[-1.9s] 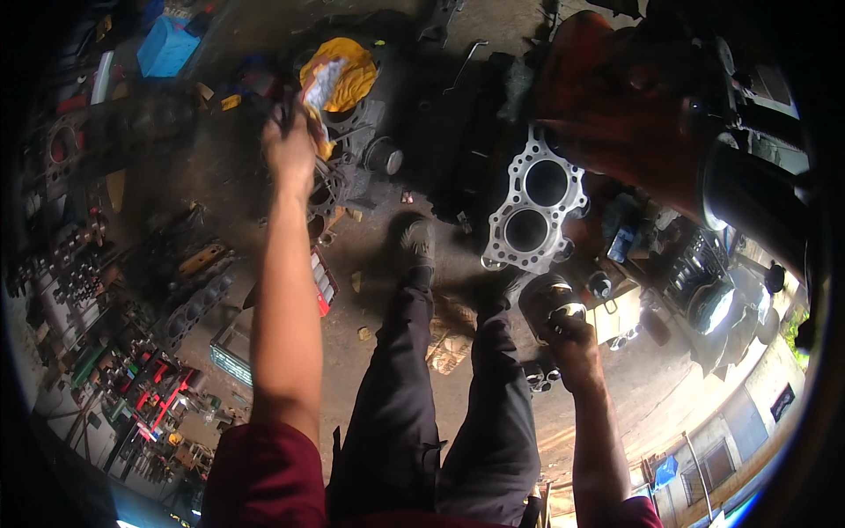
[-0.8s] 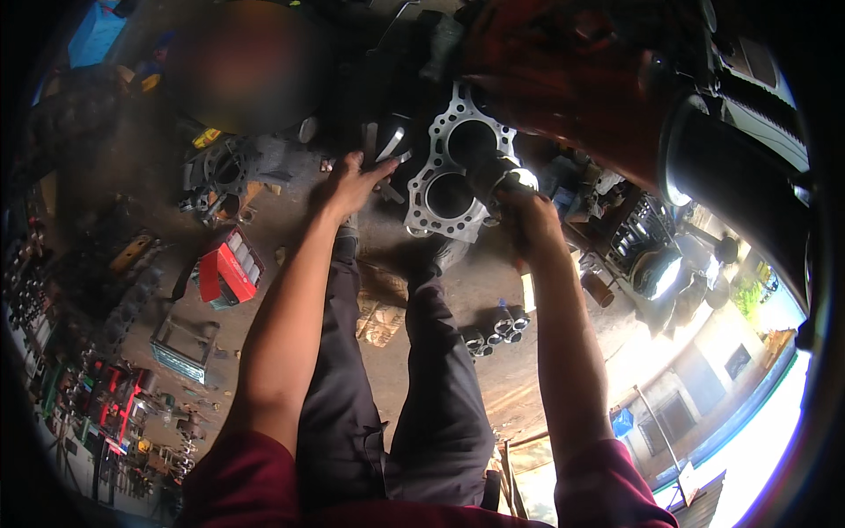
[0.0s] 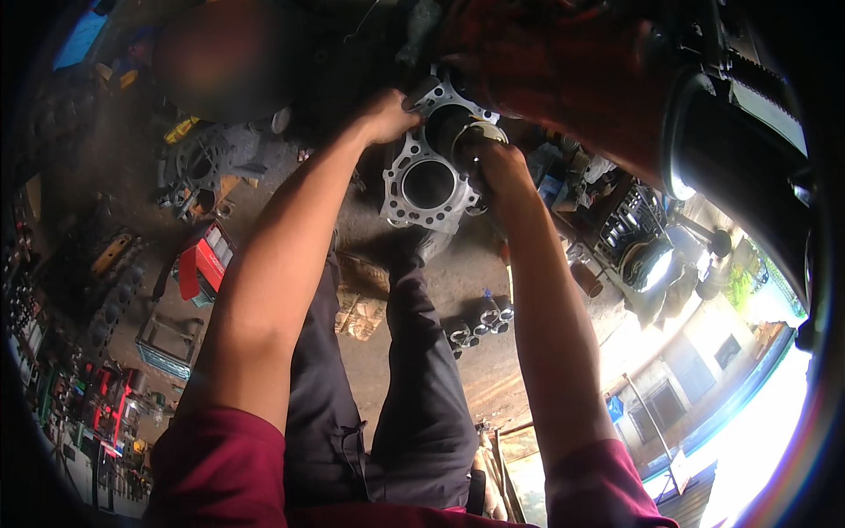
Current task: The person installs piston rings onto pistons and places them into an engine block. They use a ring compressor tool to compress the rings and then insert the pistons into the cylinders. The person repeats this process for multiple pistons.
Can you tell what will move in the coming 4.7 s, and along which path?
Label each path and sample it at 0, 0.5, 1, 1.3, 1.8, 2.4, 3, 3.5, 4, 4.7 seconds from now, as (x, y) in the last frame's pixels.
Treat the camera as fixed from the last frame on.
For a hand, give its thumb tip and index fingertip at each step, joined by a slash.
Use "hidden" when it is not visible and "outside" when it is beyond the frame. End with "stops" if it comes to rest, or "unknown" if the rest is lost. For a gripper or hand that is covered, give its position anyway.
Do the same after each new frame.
feeler gauge with fanned metal blades: (419, 96) (425, 97) (425, 97) (423, 99) (423, 112) (385, 121) (429, 105) (431, 101) stops
metal piston: (473, 143) (463, 131) (453, 125) (453, 125) (457, 125) (477, 157) (478, 153) (458, 130) (455, 126) (450, 119)
left hand: (424, 121)/(409, 120) (424, 124)/(412, 125) (428, 121)/(414, 119) (424, 126)/(412, 120) (434, 126)/(413, 117) (400, 130)/(386, 132) (426, 126)/(413, 118) (425, 123)/(410, 119) stops
right hand: (467, 151)/(468, 148) (451, 137)/(449, 139) (436, 131)/(441, 139) (435, 131)/(440, 135) (433, 125)/(430, 126) (497, 174)/(496, 177) (466, 159)/(466, 159) (446, 135)/(444, 139) (438, 129)/(438, 135) (429, 120)/(431, 125)

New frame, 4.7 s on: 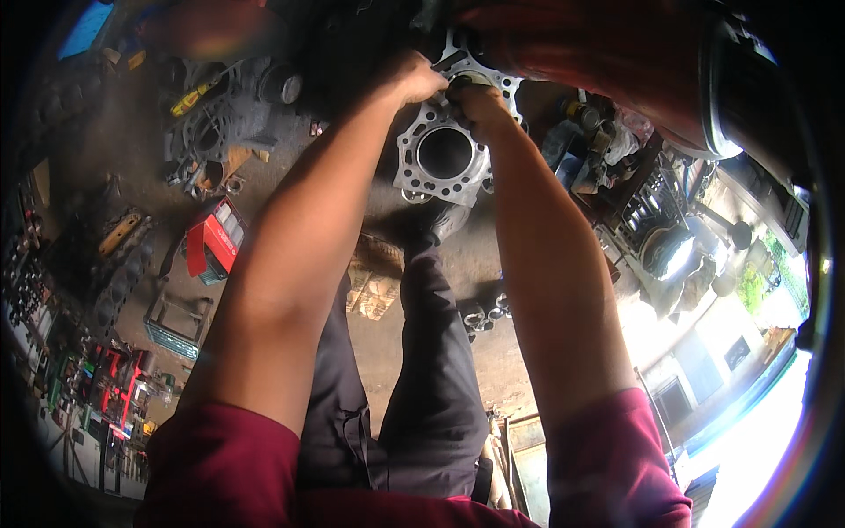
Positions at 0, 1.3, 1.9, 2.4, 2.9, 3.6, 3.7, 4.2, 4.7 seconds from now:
feeler gauge with fanned metal blades: (446, 63) (437, 77) (443, 69) (446, 66) (445, 64) (446, 269) (459, 281) (466, 242) (471, 218)
metal piston: (467, 88) (508, 124) (479, 95) (473, 94) (467, 87) (553, 156) (569, 190) (530, 214) (504, 160)
left hand: (445, 86)/(430, 84) (442, 94)/(430, 92) (439, 93)/(426, 86) (441, 88)/(428, 88) (446, 84)/(427, 77) (446, 279)/(436, 273) (456, 288)/(451, 277) (477, 205)/(474, 202) (464, 211)/(461, 211)
right hand: (445, 89)/(448, 94) (507, 137)/(508, 141) (464, 104)/(461, 100) (454, 95)/(455, 105) (442, 91)/(443, 95) (527, 158)/(521, 155) (546, 194)/(540, 189) (513, 217)/(508, 213) (495, 156)/(490, 161)

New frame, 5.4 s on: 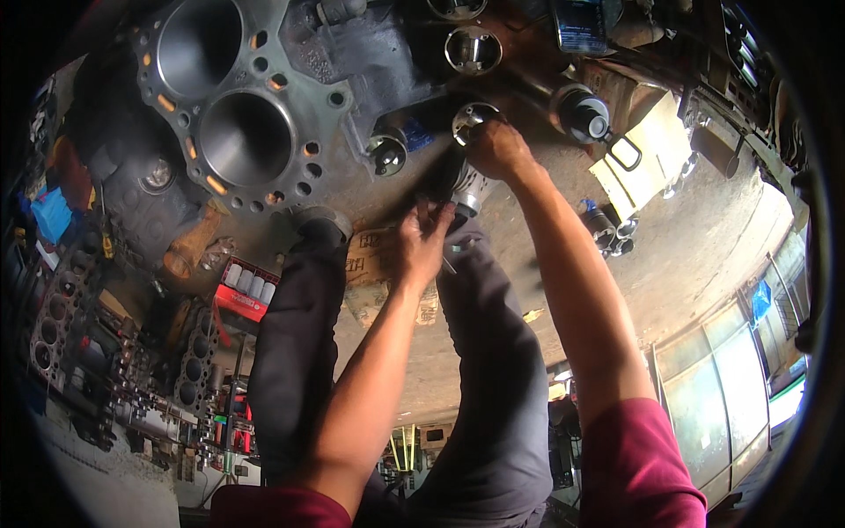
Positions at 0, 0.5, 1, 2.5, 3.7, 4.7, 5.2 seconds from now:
feeler gauge with fanned metal blades: (433, 227) (413, 268) (201, 226) (217, 25) (204, 30) (248, 309) (259, 315)
metal piston: (475, 125) (482, 121) (467, 196) (204, 34) (229, 24) (535, 0) (521, 27)
left hand: (454, 203)/(449, 214) (422, 244)/(432, 249) (215, 244)/(228, 230) (223, 57)/(229, 60) (211, 55)/(217, 58) (233, 295)/(247, 285) (242, 289)/(255, 280)
right hand: (469, 139)/(469, 126) (470, 137)/(476, 129) (530, 287)/(540, 267) (229, 48)/(233, 60) (225, 48)/(223, 52) outside (504, 32)/(513, 16)

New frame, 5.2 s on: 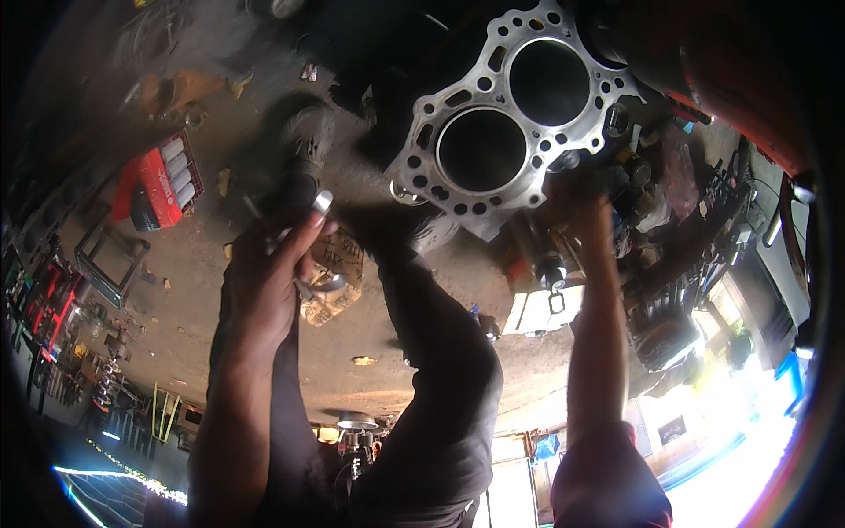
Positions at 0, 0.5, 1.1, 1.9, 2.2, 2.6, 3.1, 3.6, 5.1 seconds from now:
feeler gauge with fanned metal blades: (301, 251) (303, 254) (302, 254) (251, 278) (291, 315) (324, 317) (364, 348) (416, 368) (430, 364)
metal piston: (565, 205) hidden hidden (526, 184) stops
metal piston: (407, 193) (406, 192) (379, 303) (398, 442) (617, 229) (597, 178) (590, 169) stops
left hand: (315, 216)/(318, 213) (318, 226)/(321, 228) (312, 236)/(315, 238) (253, 254)/(261, 244) (305, 290)/(310, 280) (339, 299)/(337, 290) (394, 336)/(373, 306) (436, 351)/(431, 346) (454, 345)/(448, 338)
right hand: (554, 197)/(564, 192) (407, 209)/(414, 187) (412, 303)/(407, 284) (462, 385)/(449, 359) (551, 244)/(556, 214) (547, 195)/(550, 156) (669, 315)/(668, 310) (674, 286)/(671, 286) (669, 277)/(667, 273)

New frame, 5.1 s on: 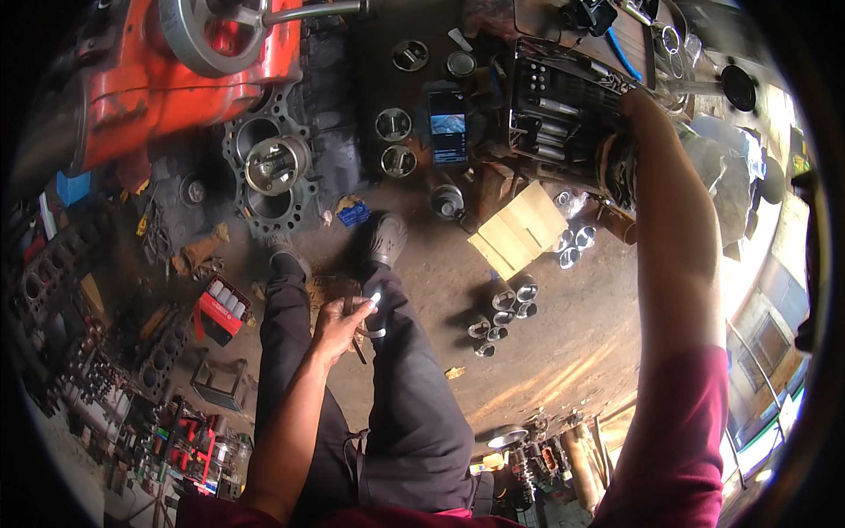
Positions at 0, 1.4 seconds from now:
feeler gauge with fanned metal blades: (362, 326) (340, 306)
left hand: (369, 304)/(372, 303) (341, 293)/(348, 291)
right hand: (618, 104)/(618, 102) (358, 206)/(352, 171)

